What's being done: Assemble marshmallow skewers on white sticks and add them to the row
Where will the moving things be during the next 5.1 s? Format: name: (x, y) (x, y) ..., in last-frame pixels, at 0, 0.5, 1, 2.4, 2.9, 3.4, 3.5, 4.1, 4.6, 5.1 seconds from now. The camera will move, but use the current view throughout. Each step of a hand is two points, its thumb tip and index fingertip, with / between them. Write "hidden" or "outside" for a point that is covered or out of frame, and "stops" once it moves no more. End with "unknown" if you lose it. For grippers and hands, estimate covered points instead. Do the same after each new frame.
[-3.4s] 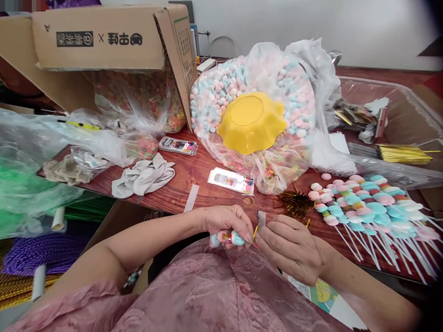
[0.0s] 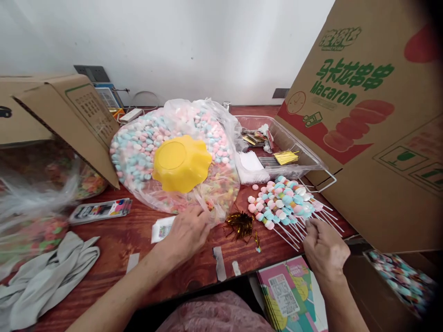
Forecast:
pastel marshmallow skewer: (293, 208) (305, 231) hidden (201, 250) (225, 233) (230, 236) (231, 237) (225, 248) (228, 246) (225, 250)
left hand: (210, 222)/(208, 222) (260, 190)/(259, 192) (257, 196)/(257, 198) (191, 237)/(196, 226) (185, 248)/(185, 224) (49, 280)/(58, 281) (53, 271)/(53, 281) (175, 237)/(184, 228) (179, 235)/(183, 232) (174, 238)/(178, 240)
right hand: (308, 222)/(307, 221) (326, 255)/(324, 254) unknown

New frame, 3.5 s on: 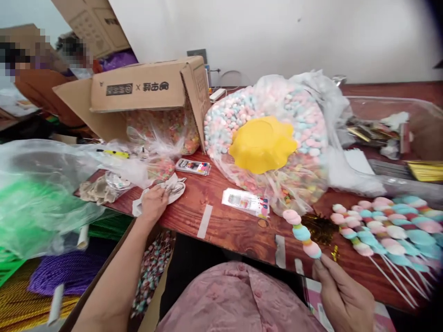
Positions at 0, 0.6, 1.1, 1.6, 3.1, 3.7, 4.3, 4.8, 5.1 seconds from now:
pastel marshmallow skewer: (302, 233) (296, 240) (301, 240) (294, 241) (268, 244) (265, 237) (267, 235) (271, 244) (264, 241)
clear printed candy wrapper: hidden (248, 199) (248, 199) (248, 200) (254, 238) (251, 233) (258, 235) (259, 241) (253, 238)
left hand: (168, 193)/(166, 198) (242, 207)/(250, 204) (245, 207)/(247, 206) (240, 207)/(242, 211) (244, 230)/(253, 225) (248, 240)/(244, 231) (258, 256)/(261, 240) (261, 257)/(269, 240) (261, 252)/(254, 244)
right hand: (316, 269)/(314, 255) (322, 271)/(313, 260) (322, 271)/(315, 260) (317, 272)/(310, 262) (308, 262)/(294, 258) (309, 256)/(290, 248) (308, 242)/(296, 243) (302, 244)/(309, 258) (306, 247)/(301, 256)

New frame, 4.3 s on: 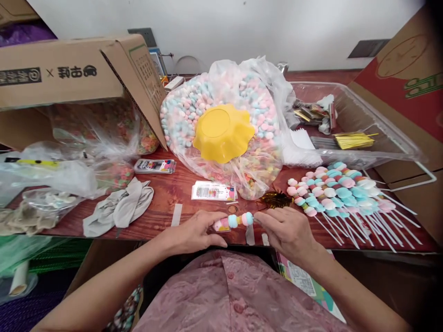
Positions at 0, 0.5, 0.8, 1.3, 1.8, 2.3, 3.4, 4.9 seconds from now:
pastel marshmallow skewer: (233, 221) (238, 228) (232, 227) (229, 234) (224, 224) (219, 237) (233, 243) (228, 243)
clear printed candy wrapper: (221, 224) (225, 229) (219, 228) (222, 235) (220, 228) (214, 243) (228, 248) (230, 244)
left hand: (227, 243)/(230, 226) (231, 242)/(237, 225) (230, 237)/(224, 231) (238, 253)/(229, 238) (242, 246)/(239, 232) (242, 238)/(246, 216) (231, 218)/(232, 229) (235, 249)/(230, 257)
right hand: (266, 219)/(258, 222) (262, 222)/(269, 233) (266, 223)/(263, 232) (250, 230)/(252, 236) (241, 215)/(240, 220) (243, 208)/(247, 218) (232, 210)/(227, 213) (240, 240)/(238, 247)

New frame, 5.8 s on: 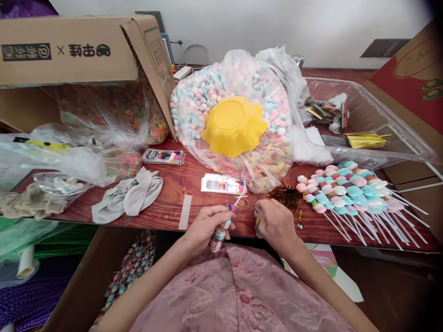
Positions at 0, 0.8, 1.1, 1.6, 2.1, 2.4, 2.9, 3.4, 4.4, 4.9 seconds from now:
pastel marshmallow skewer: (221, 231) (234, 233) (233, 234) (235, 234) (238, 229) (246, 223) (222, 249) (217, 245) (250, 198) (229, 237)
clear printed candy wrapper: (220, 234) (232, 237) (232, 237) (234, 237) (238, 231) (246, 223) (219, 249) (215, 245) (253, 199) (232, 241)
gold twist tie: (257, 219) (254, 218) (251, 217) (239, 212) (244, 214) (248, 214) (247, 240) hidden hidden hidden
left hand: (235, 214)/(234, 220) (248, 216)/(244, 222) (247, 216)/(245, 224) (244, 218)/(247, 224) (245, 217)/(244, 229) (252, 219)/(249, 231) (246, 256)/(245, 254) (238, 266)/(239, 258) (241, 207)/(246, 202) (196, 224)/(210, 224)
right hand: (259, 209)/(254, 214) (261, 222)/(253, 221) (261, 222)/(258, 227) (249, 220)/(240, 216) (251, 222)/(252, 211) (250, 222)/(253, 227) (263, 260)/(253, 259) (250, 255)/(246, 257) (247, 203)/(236, 201) (205, 226)/(212, 235)

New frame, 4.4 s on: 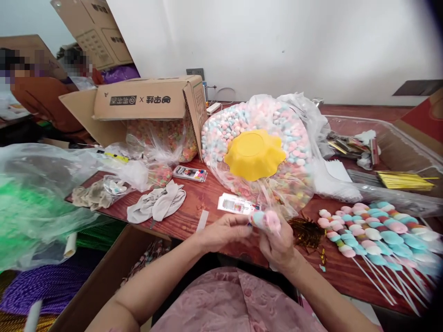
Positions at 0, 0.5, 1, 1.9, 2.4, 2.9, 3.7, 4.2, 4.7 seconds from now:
pastel marshmallow skewer: (264, 220) (241, 257) hidden hidden hidden hidden hidden hidden hidden
pastel marshmallow skewer: hidden hidden (340, 238) (340, 238) (336, 237) (305, 238) (289, 229) (291, 221) (285, 230)
clear printed candy wrapper: (267, 222) (244, 262) hidden hidden hidden hidden hidden hidden hidden
clear printed candy wrapper: (237, 205) (237, 205) (237, 205) (237, 205) (237, 205) (242, 206) (242, 206) (246, 206) (255, 216)
left hand: (255, 228)/(261, 225) (212, 237)/(224, 240) (130, 298)/(127, 302) (241, 205)/(244, 208) (241, 208)/(244, 211) (241, 211)/(240, 214) (239, 207)/(237, 211) (252, 212)/(246, 215) (260, 224)/(258, 225)
right hand: (262, 225)/(250, 221) (220, 240)/(224, 251) (261, 257)/(258, 264) (373, 256)/(374, 254) (372, 253)/(366, 255) (355, 265)/(342, 261) (331, 235)/(323, 243) (335, 248)/(327, 244) (346, 252)/(323, 247)

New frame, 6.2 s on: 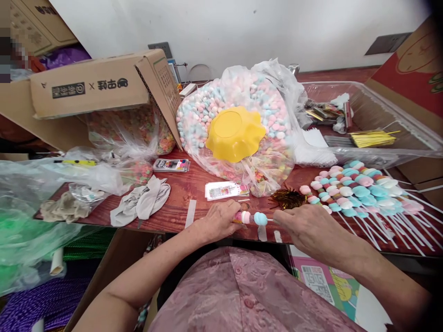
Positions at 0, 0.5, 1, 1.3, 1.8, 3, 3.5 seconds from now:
pastel marshmallow skewer: (247, 218) (246, 227) (243, 223) (241, 218) (237, 196) (226, 199) (223, 195)
clear printed candy wrapper: (237, 218) (236, 225) (235, 225) (235, 218) (214, 180) (208, 184) (210, 186)
left hand: (240, 223)/(242, 218) (256, 253)/(239, 237) (238, 236)/(245, 226) (235, 220)/(251, 207) (215, 176)/(222, 171) (213, 178)/(218, 190) (212, 179)/(221, 182)
right hand: (291, 222)/(279, 226) (288, 225)/(275, 230) (281, 220)/(278, 228) (266, 220)/(270, 231) (263, 215)/(259, 218) (244, 208)/(247, 220) (242, 213)/(236, 210)

